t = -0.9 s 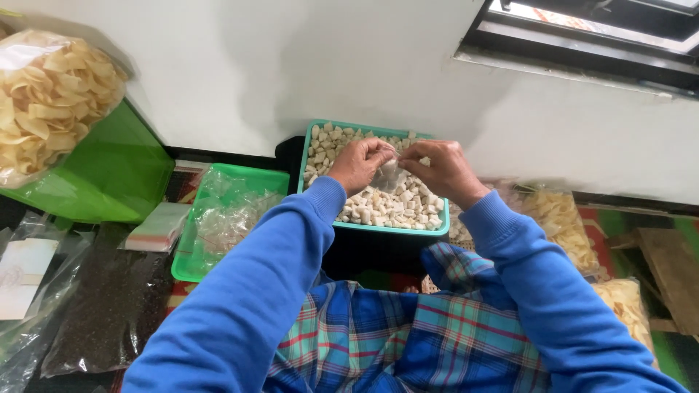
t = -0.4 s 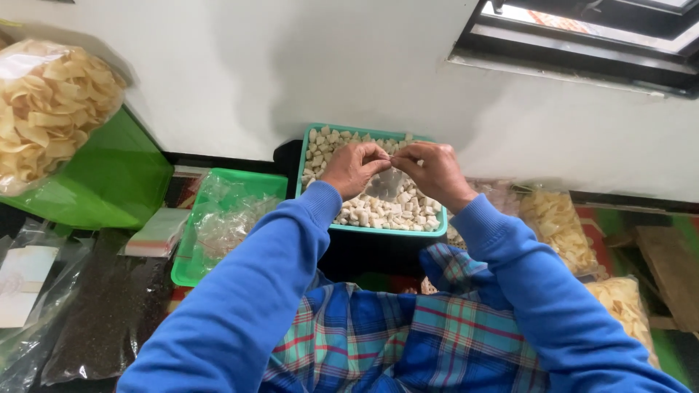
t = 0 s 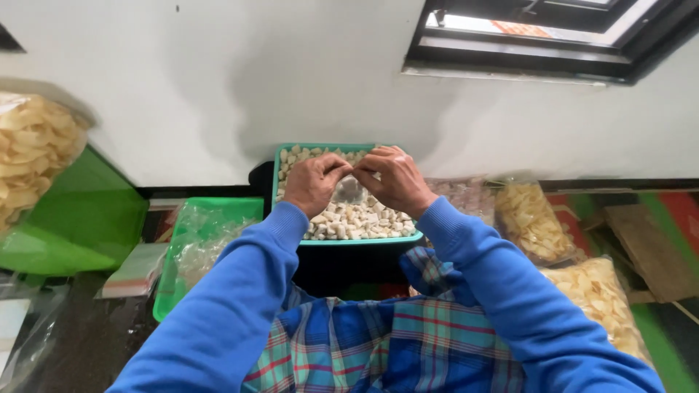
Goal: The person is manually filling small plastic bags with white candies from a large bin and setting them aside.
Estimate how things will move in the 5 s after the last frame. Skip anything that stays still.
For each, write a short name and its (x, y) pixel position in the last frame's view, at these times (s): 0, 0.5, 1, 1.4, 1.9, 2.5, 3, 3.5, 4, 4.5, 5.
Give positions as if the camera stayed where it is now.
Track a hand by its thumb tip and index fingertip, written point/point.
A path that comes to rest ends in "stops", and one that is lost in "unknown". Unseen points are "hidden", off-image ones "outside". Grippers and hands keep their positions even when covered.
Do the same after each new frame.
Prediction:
small clear bag of white candies: (348, 188) (350, 177) (358, 195) (410, 180) (495, 243) (471, 233) (460, 228) (462, 224) (462, 225) (459, 215) (460, 225)
left hand: (349, 170)/(349, 172) (345, 168)/(345, 174) (356, 175)/(356, 178) (336, 165)/(335, 163) (327, 179)/(327, 179) (330, 192)/(332, 188) (327, 189)/(328, 187) (322, 188)/(324, 188) (325, 188)/(326, 185) (327, 188)/(328, 184) (318, 153)/(317, 146)
right hand: (355, 174)/(359, 175) (406, 164)/(406, 163) (369, 182)/(369, 180) (427, 169)/(428, 167) (513, 242)/(512, 241) (482, 226)/(478, 232) (456, 233)/(465, 226) (456, 228)/(462, 230) (455, 231)/(467, 230) (453, 224)/(462, 220) (462, 244)/(476, 240)

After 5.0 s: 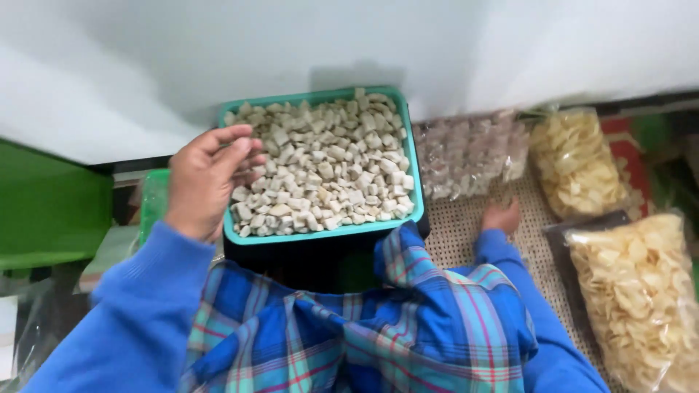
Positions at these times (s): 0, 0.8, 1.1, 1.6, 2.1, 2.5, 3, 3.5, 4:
small empty clear plastic bag: hidden hidden hidden hidden (204, 226) (181, 227) (118, 203) (233, 172) (296, 182)
left hand: (245, 142)/(247, 129) (197, 285)/(201, 289) (196, 298)/(188, 289) (220, 232)/(188, 224) (210, 229)/(209, 227) (187, 236)/(182, 225) (107, 217)/(107, 211) (224, 177)/(233, 186) (298, 212)/(292, 193)
right hand: (493, 200)/(512, 193) (412, 320)/(397, 287) (399, 365)/(383, 319) (446, 322)/(431, 281) (436, 313)/(424, 277) (426, 312)/(415, 271) (337, 316)/(324, 286) (242, 203)/(247, 188) (291, 186)/(298, 184)

